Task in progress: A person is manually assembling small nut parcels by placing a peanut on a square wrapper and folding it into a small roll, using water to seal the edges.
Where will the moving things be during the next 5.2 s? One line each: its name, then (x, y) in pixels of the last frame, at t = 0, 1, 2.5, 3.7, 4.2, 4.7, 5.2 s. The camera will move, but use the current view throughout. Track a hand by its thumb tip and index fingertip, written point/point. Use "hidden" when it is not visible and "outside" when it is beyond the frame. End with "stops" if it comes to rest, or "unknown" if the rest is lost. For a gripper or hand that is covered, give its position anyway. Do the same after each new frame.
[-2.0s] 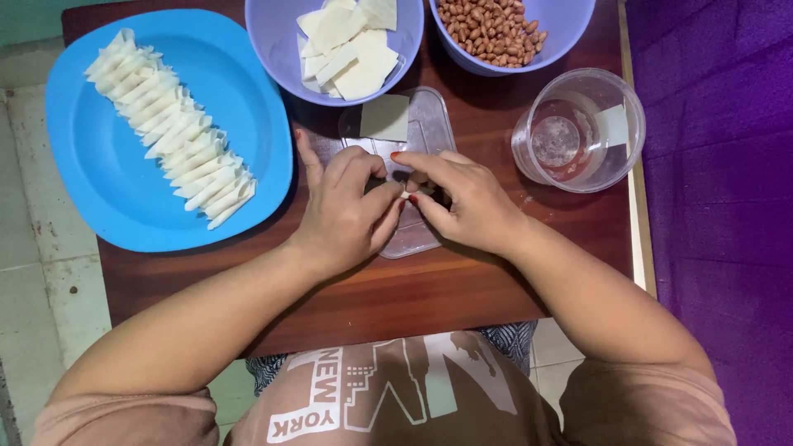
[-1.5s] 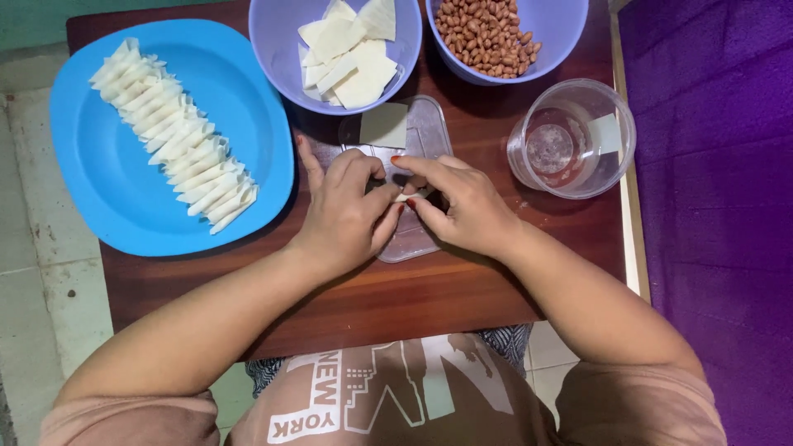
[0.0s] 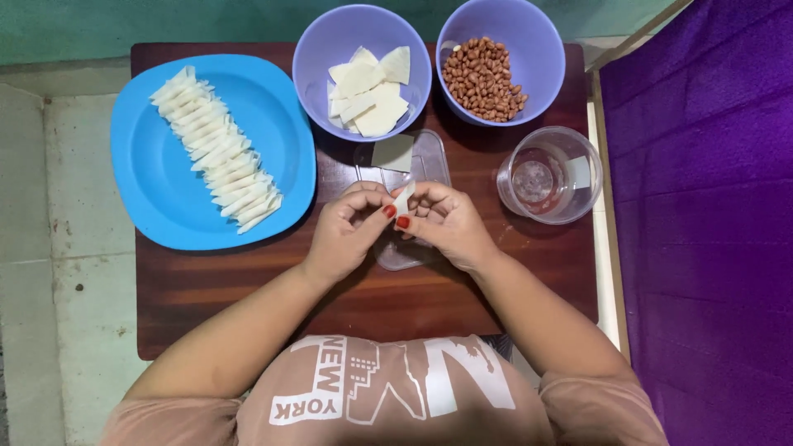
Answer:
left hand: (395, 211)/(396, 212) (391, 218)/(394, 201) (387, 221)/(387, 216) (174, 126)/(168, 116) (170, 121)/(168, 119) (157, 115)/(158, 109) (234, 122)/(176, 87)
right hand: (397, 220)/(395, 194) (400, 225)/(402, 210) (399, 222)/(401, 210) (395, 228)/(392, 219) stops

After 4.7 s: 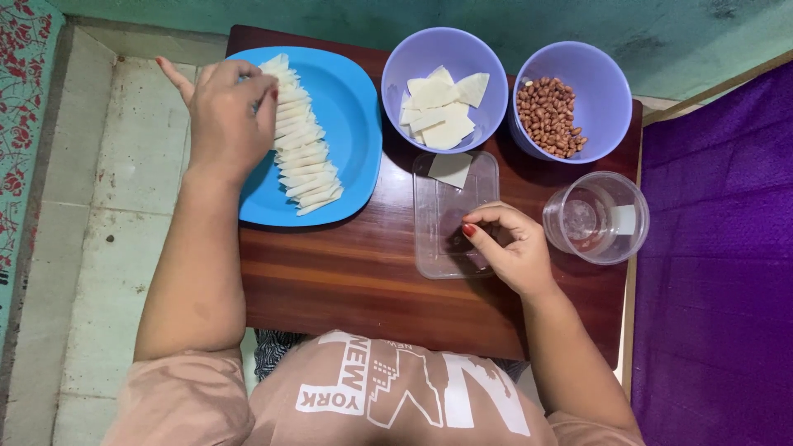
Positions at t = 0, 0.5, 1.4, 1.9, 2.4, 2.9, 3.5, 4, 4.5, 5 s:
square white wrapper: (450, 168) (450, 168) (450, 170) (451, 180) (451, 206) (444, 206) (456, 207) stops
left hand: (273, 89)/(275, 85) (336, 111)/(291, 69) (359, 169)/(328, 112) (454, 246)/(451, 224) (455, 231)/(450, 215) (448, 221)/(449, 217) (456, 228)/(458, 221) stops
right hand: (468, 233)/(467, 224) (467, 233)/(466, 225) (467, 209)/(464, 181) (457, 196)/(463, 184) (463, 214)/(462, 210) (453, 232)/(454, 223) (464, 228)/(464, 223) (468, 228)/(466, 225) stops

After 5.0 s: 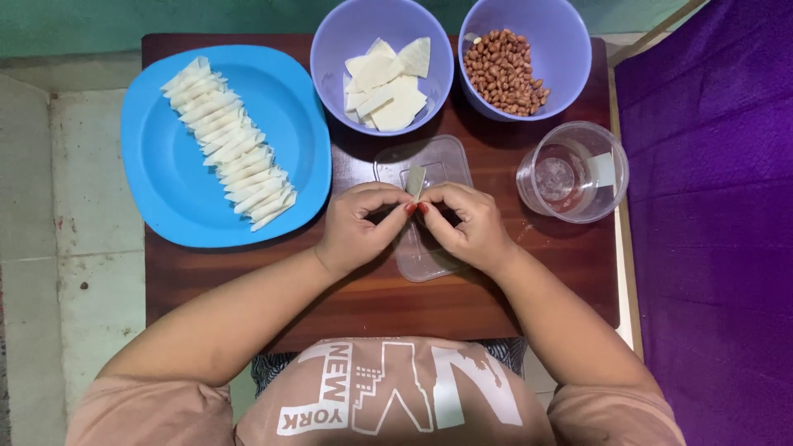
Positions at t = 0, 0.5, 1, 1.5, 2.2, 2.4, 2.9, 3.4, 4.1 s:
square white wrapper: (415, 185) (410, 185) (416, 187) (395, 175) (432, 215) (432, 211) (440, 211) stops
square white wrapper: hidden hidden (425, 174) (427, 163) (433, 158) (443, 151) stops
left hand: (411, 206)/(412, 202) (409, 202)/(412, 203) (400, 194)/(402, 195) (376, 184)/(379, 188) (416, 217)/(411, 218) (418, 227)/(410, 213) (419, 238)/(405, 202) (427, 240)/(426, 226) (424, 233)/(423, 227)
right hand: (424, 204)/(419, 207) (418, 202)/(430, 159) (440, 184)/(444, 160) (451, 164)/(438, 157) (461, 167)/(452, 161) (471, 207)/(444, 200) (485, 244)/(445, 222) (578, 153)/(546, 123) (524, 71)/(505, 49)

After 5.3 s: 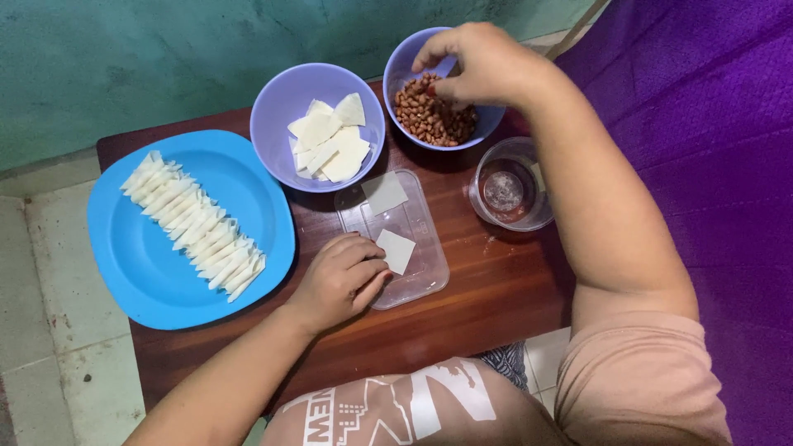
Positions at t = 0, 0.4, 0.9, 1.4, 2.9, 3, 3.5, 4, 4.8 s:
heap of red-skinned peanuts: (432, 111) (422, 116) (414, 116) (434, 110) (425, 101) (429, 94) (428, 125) (422, 137) (426, 127)
left hand: (386, 271)/(383, 266) (384, 274)/(381, 268) (386, 263)/(386, 247) (424, 132)/(412, 112) (401, 103)/(399, 96) (400, 100)/(401, 76) (380, 110)/(395, 85) (398, 108)/(401, 101) (384, 130)/(391, 89)
right hand: (447, 91)/(423, 67) (453, 118)/(423, 85) (438, 139)/(408, 88) (438, 147)/(444, 114) (431, 120)/(429, 102) (433, 100)/(430, 90) (436, 111)/(428, 80) (427, 122)/(423, 108) (446, 132)/(434, 91)

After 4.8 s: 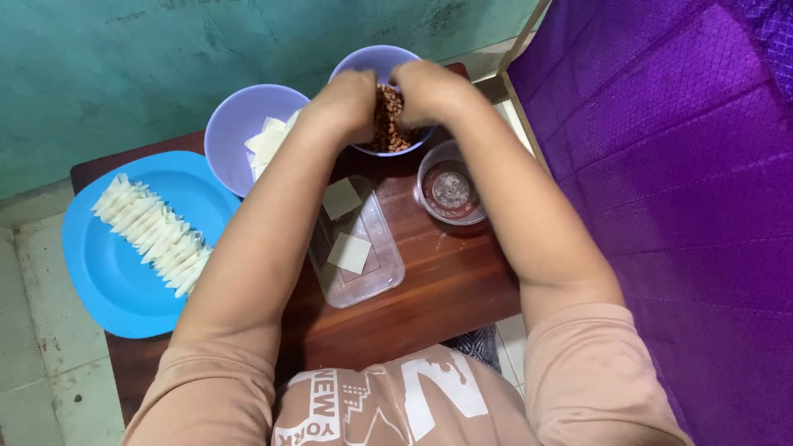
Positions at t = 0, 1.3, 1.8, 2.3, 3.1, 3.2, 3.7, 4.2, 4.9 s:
square white wrapper: (348, 253) (348, 253) (348, 253) (348, 253) (348, 253) (348, 253) (348, 253) (343, 237) (340, 235)
left hand: (359, 130)/(363, 94) (334, 107)/(343, 102) (348, 99)/(349, 99) (367, 117)/(358, 126) (361, 115)/(363, 119) (366, 127)/(383, 119) (365, 252)/(367, 247) (372, 260)/(364, 256) (365, 261)/(364, 255)
right hand: (415, 127)/(403, 93) (424, 94)/(390, 81) (446, 121)/(430, 101) (467, 142)/(462, 124) (484, 172)/(477, 152) (487, 186)/(477, 166) (398, 250)/(389, 248) (379, 257)/(373, 254) (374, 261)/(370, 259)

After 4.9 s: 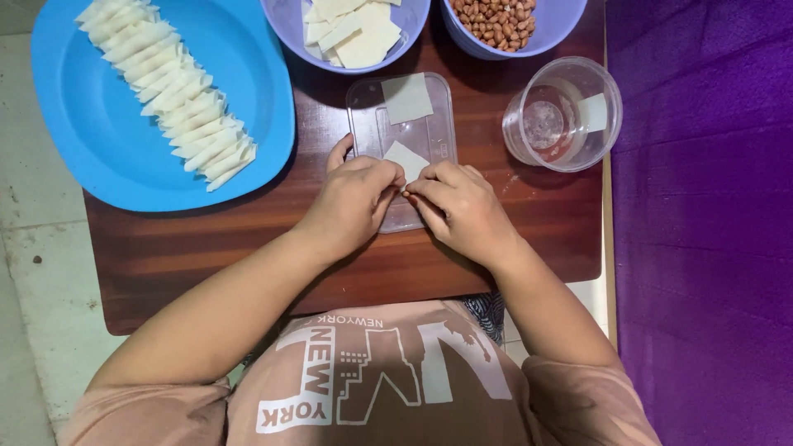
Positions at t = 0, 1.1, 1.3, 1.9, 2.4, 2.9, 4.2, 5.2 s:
square white wrapper: (405, 165) (397, 167) (397, 169) (400, 175) (401, 171) (398, 170) (419, 169) (427, 168)

